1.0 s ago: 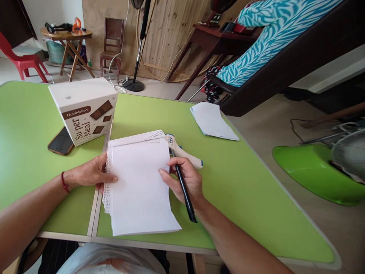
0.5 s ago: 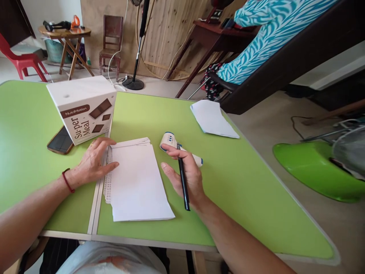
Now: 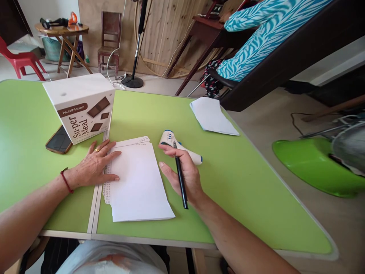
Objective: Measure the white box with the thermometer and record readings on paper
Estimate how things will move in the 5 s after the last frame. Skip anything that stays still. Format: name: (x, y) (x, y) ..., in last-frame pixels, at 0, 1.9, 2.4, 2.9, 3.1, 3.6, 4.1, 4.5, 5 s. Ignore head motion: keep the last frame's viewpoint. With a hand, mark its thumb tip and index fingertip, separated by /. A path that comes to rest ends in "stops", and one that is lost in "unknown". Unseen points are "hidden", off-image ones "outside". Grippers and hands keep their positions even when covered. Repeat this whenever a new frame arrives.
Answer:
white Super Meal box: (81, 108) (75, 108) (82, 109) (89, 110) (98, 119) (110, 128) (107, 125) (110, 130) (115, 135)
black pen: (181, 177) (163, 183) (166, 181) (173, 181) (184, 179) (197, 167) (148, 176) (137, 173) (137, 173)
left hand: (119, 178)/(120, 153) (78, 126)/(66, 111) unknown
right hand: (160, 163)/(166, 157) (146, 180)/(146, 168) (149, 178)/(149, 167) (156, 165)/(152, 160) (165, 159)/(160, 153) (182, 147)/(178, 143) (158, 163)/(151, 160) (174, 151)/(176, 139) (170, 155)/(172, 146)

